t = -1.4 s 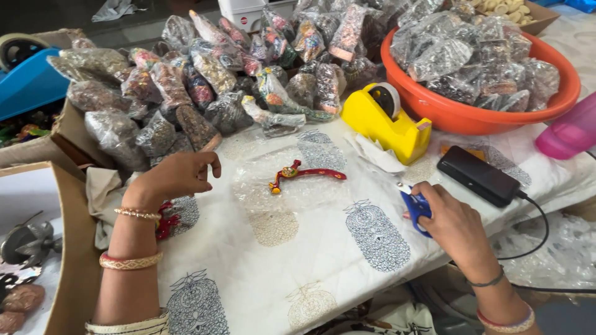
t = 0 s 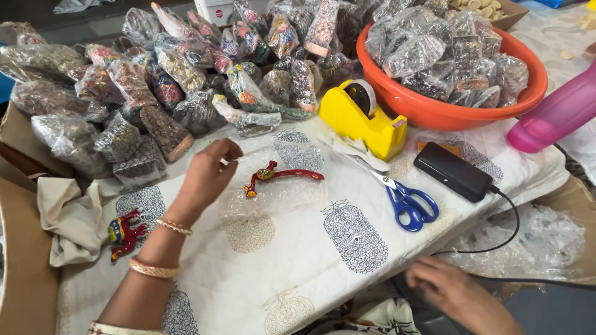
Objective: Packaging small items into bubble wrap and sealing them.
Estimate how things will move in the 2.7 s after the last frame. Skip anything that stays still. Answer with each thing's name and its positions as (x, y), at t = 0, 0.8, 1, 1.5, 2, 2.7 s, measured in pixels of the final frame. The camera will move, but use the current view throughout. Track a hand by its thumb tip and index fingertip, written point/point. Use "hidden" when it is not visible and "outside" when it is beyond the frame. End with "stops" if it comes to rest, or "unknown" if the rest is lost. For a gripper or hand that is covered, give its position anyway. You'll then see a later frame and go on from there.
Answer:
red painted peacock figurine: (272, 174) (272, 174) (258, 172) (263, 142) (264, 133) (259, 169)
clear bubble wrap sheet: (265, 186) (265, 186) (265, 186) (232, 178) stops
left hand: (237, 161)/(239, 155) (207, 161)/(202, 147) (200, 159)/(199, 147) (196, 161)/(196, 151) (202, 161)/(197, 151) (223, 162)/(215, 147)
right hand: (420, 295)/(415, 284) (281, 208)/(285, 200) (260, 179)/(260, 164) (276, 142)/(272, 139) (277, 145)/(268, 126) (249, 156)/(251, 149)

